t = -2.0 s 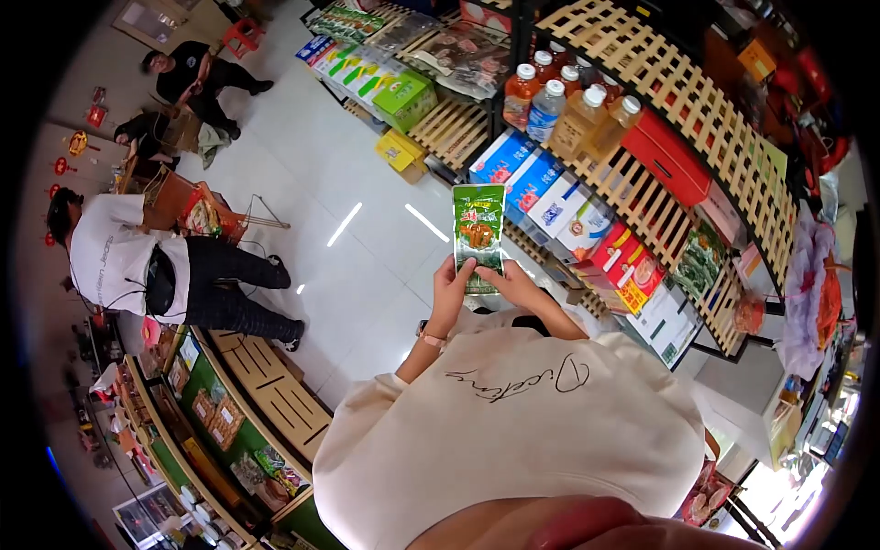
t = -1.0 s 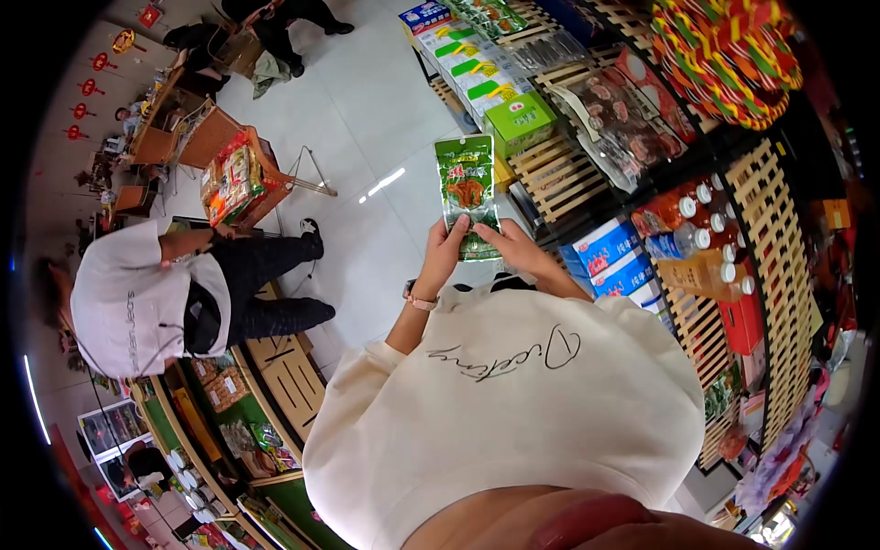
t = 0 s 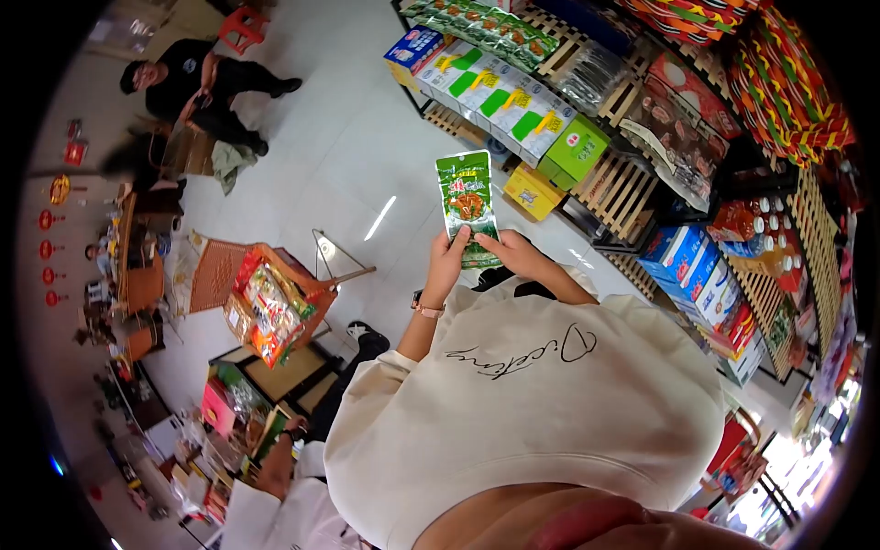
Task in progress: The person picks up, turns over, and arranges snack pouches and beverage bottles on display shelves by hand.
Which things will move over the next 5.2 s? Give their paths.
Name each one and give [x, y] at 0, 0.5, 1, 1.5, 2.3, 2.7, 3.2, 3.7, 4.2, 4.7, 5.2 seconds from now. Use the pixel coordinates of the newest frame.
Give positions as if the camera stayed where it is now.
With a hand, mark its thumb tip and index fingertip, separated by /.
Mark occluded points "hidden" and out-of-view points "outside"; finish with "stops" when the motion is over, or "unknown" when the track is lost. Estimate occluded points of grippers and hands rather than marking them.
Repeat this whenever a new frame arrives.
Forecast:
green snack pouch: [469, 206] [485, 98] [525, 70] [550, 39] [544, 58] [553, 66] [553, 66] hidden hidden hidden hidden
left hand: [466, 229]/[474, 232] [476, 123]/[479, 127] [506, 98]/[509, 98] [534, 59]/[535, 60] [531, 68]/[531, 80] [577, 134]/[581, 144] [587, 353]/[585, 357] [629, 413]/[626, 415] [670, 427]/[668, 428] [720, 424]/[718, 424] [747, 403]/[745, 403]
right hand: [480, 239]/[474, 246] [483, 137]/[480, 151] [516, 100]/[513, 116] [550, 68]/[544, 67] [532, 206]/[533, 204] [512, 314]/[514, 308] [559, 380]/[565, 377] [611, 427]/[617, 424] [651, 451]/[656, 448] [707, 459]/[710, 454] [748, 422]/[743, 423]

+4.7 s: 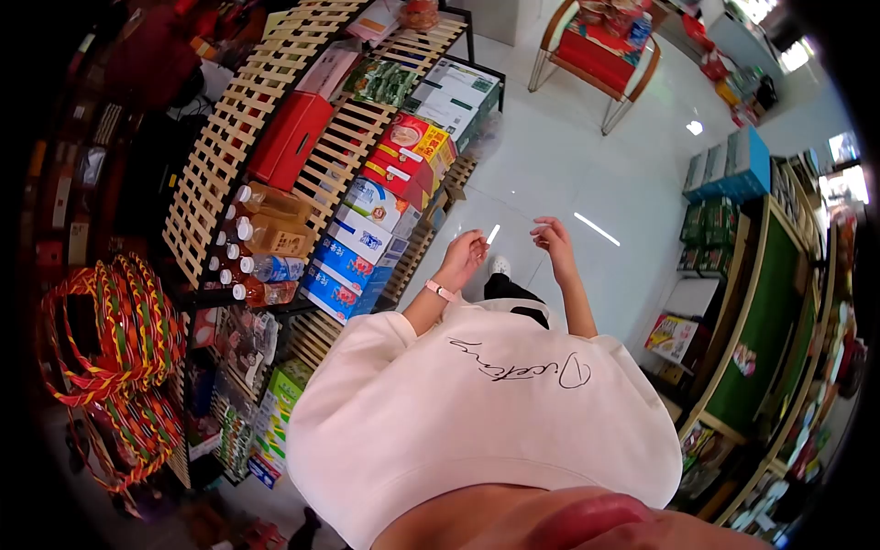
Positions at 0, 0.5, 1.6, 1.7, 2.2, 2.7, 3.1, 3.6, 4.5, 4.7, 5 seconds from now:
green snack pouch: hidden hidden [367, 89] [362, 82] [363, 113] [375, 159] [405, 230] [388, 337] [339, 504] [332, 531] [325, 541]
left hand: [477, 233]/[480, 235] [452, 158]/[455, 158] [382, 100]/[387, 96] [379, 97]/[386, 91] [378, 114]/[377, 111] [402, 151]/[395, 156] [439, 233]/[436, 231] [420, 335]/[421, 328] [339, 504]/[341, 496] [333, 531]/[335, 523] [326, 543]/[328, 537]
right hand: [545, 231]/[537, 223] [485, 133]/[488, 146] [376, 89]/[382, 98] [374, 83]/[378, 93] [394, 91]/[401, 95] [411, 143]/[406, 159] [441, 218]/[438, 237] [414, 326]/[415, 336] [347, 501]/[353, 499] [341, 531]/[347, 528] [336, 542]/[342, 539]

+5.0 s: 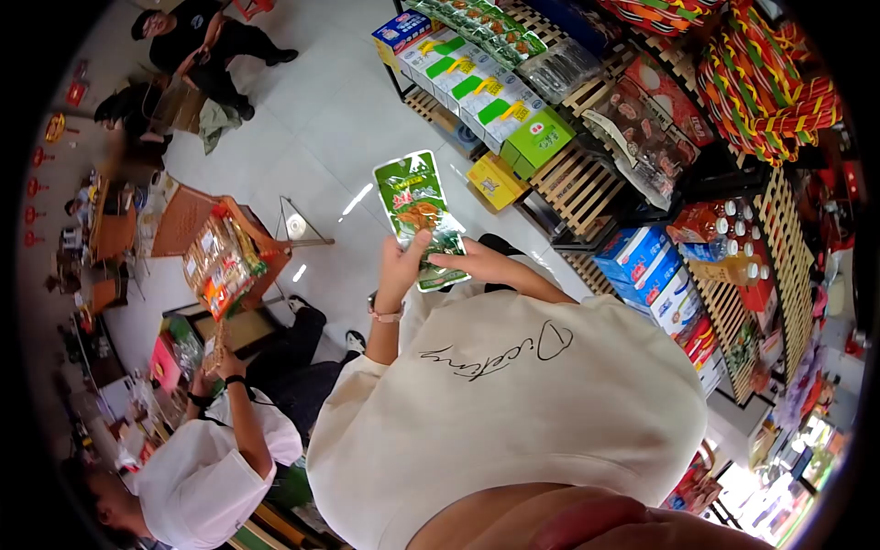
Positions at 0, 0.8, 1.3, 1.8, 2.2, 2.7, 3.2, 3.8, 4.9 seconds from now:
green snack pouch: [421, 220] [418, 54] [469, 41] [524, 41] [530, 49] [535, 56] [535, 47] hidden hidden
clear packs of dark snacks: [558, 70] [558, 70] [558, 70] [558, 70] [567, 72] [577, 85] stops
left hand: [428, 231]/[436, 233] [418, 63]/[421, 71] [452, 57]/[459, 51] [509, 46]/[514, 42] [517, 53]/[522, 45] [518, 60]/[524, 53] [507, 51]/[510, 55] [508, 164]/[507, 169] [581, 281]/[579, 283]
right hand: [436, 258]/[425, 256] [417, 80]/[415, 93] [461, 58]/[461, 67] [540, 72]/[528, 81] [552, 86]/[544, 86] [563, 101]/[561, 101] [555, 97]/[548, 99] [446, 265]/[445, 264] [484, 394]/[482, 389]

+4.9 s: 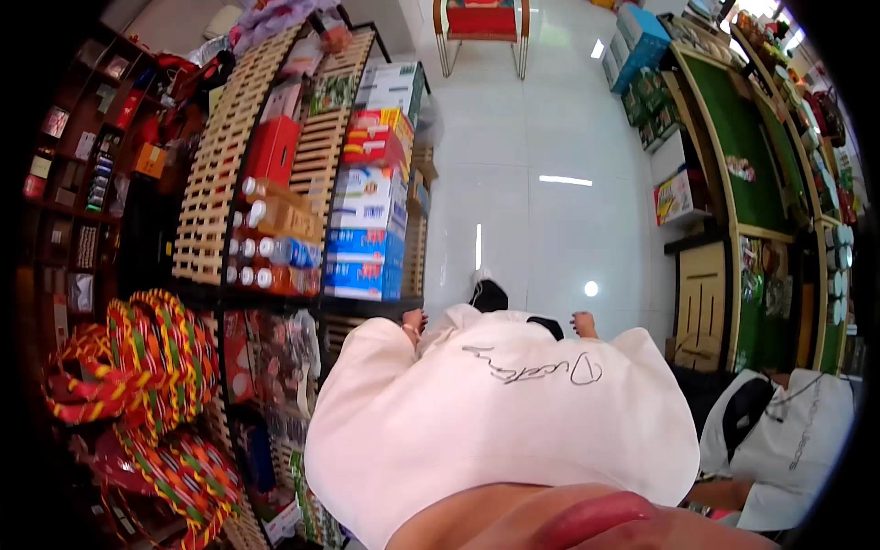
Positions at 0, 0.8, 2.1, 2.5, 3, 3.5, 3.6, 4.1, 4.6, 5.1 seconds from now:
green snack pouch: hidden hidden [321, 91] [336, 64] [380, 80] [442, 94] [468, 95] [481, 137] [455, 270] [447, 353]
left hand: [421, 310]/[424, 311] [433, 205]/[436, 211] [327, 79]/[334, 81] [350, 62]/[351, 63] [399, 55]/[403, 54] [452, 73]/[452, 77] [467, 80]/[464, 88] [483, 122]/[479, 127] [456, 263]/[455, 260] [447, 354]/[448, 339]
right hand: [573, 312]/[571, 314] [562, 171]/[563, 175] [345, 59]/[347, 63] [342, 55]/[350, 61] [382, 66]/[389, 72] [440, 74]/[449, 82] [459, 73]/[469, 82] [477, 112]/[487, 121] [453, 240]/[465, 242] [444, 333]/[453, 329]

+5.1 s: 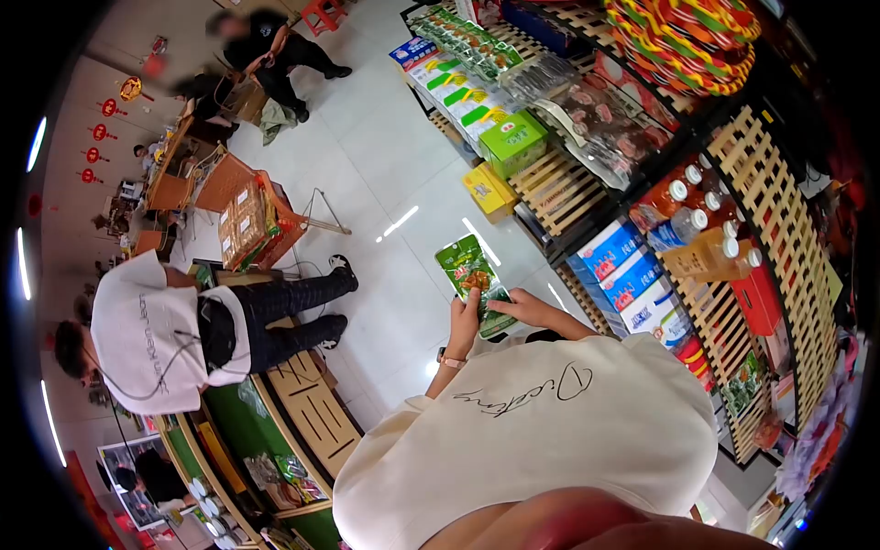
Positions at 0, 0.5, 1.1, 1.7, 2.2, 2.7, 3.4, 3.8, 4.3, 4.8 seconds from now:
green snack pouch: [476, 285] [378, 182] [412, 110] [462, 57] [502, 57] [506, 68] [506, 68] [506, 68] hidden hidden
left hand: [474, 287]/[484, 297] [373, 183]/[386, 192] [403, 111]/[409, 117] [445, 63]/[449, 60] [488, 58]/[492, 56] [484, 49]/[484, 54] [513, 181]/[516, 178] [493, 247]/[499, 243] [543, 277]/[547, 275] [593, 383]/[596, 380]
right hand: [490, 303]/[487, 307] [382, 204]/[385, 210] [406, 135]/[405, 141] [450, 72]/[449, 79] [472, 85]/[473, 86] [431, 217]/[434, 220] [394, 288]/[398, 288] [389, 317]/[391, 316] [425, 367]/[424, 364] [513, 447]/[512, 442]

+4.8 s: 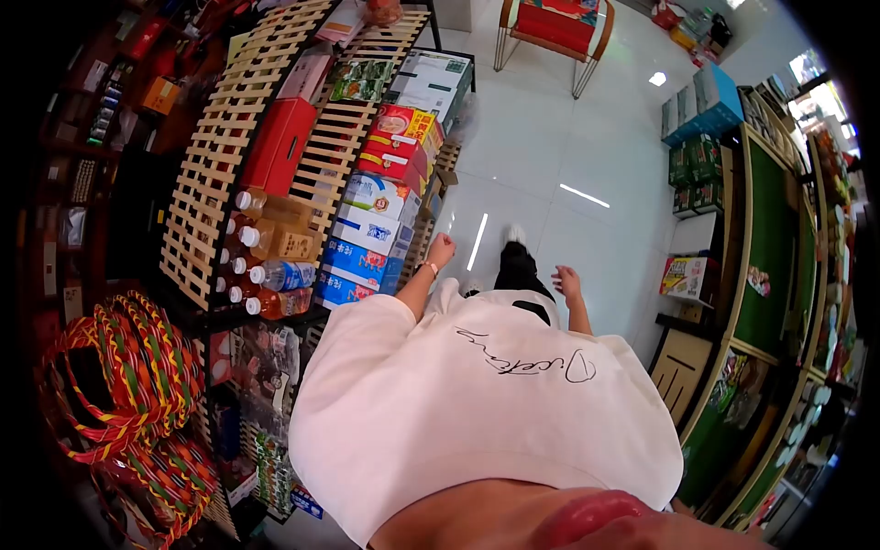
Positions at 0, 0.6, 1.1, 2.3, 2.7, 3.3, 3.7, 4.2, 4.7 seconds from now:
green snack pouch: hidden hidden [373, 68] [404, 46] [407, 47] [540, 139] [517, 182] [423, 357] [397, 475]
left hand: [453, 243]/[449, 242] [442, 151]/[447, 157] [370, 77]/[382, 69] [429, 37]/[433, 39] [433, 36]/[441, 38] [542, 125]/[535, 128] [526, 172]/[517, 174] [434, 347]/[437, 336] [399, 481]/[405, 468]
right hand: [559, 269]/[557, 270] [581, 150]/[577, 152] [484, 67]/[481, 72] [417, 43]/[427, 48] [422, 35]/[430, 41] [536, 113]/[536, 122] [524, 178]/[518, 200] [422, 365]/[429, 371] [392, 484]/[401, 480]

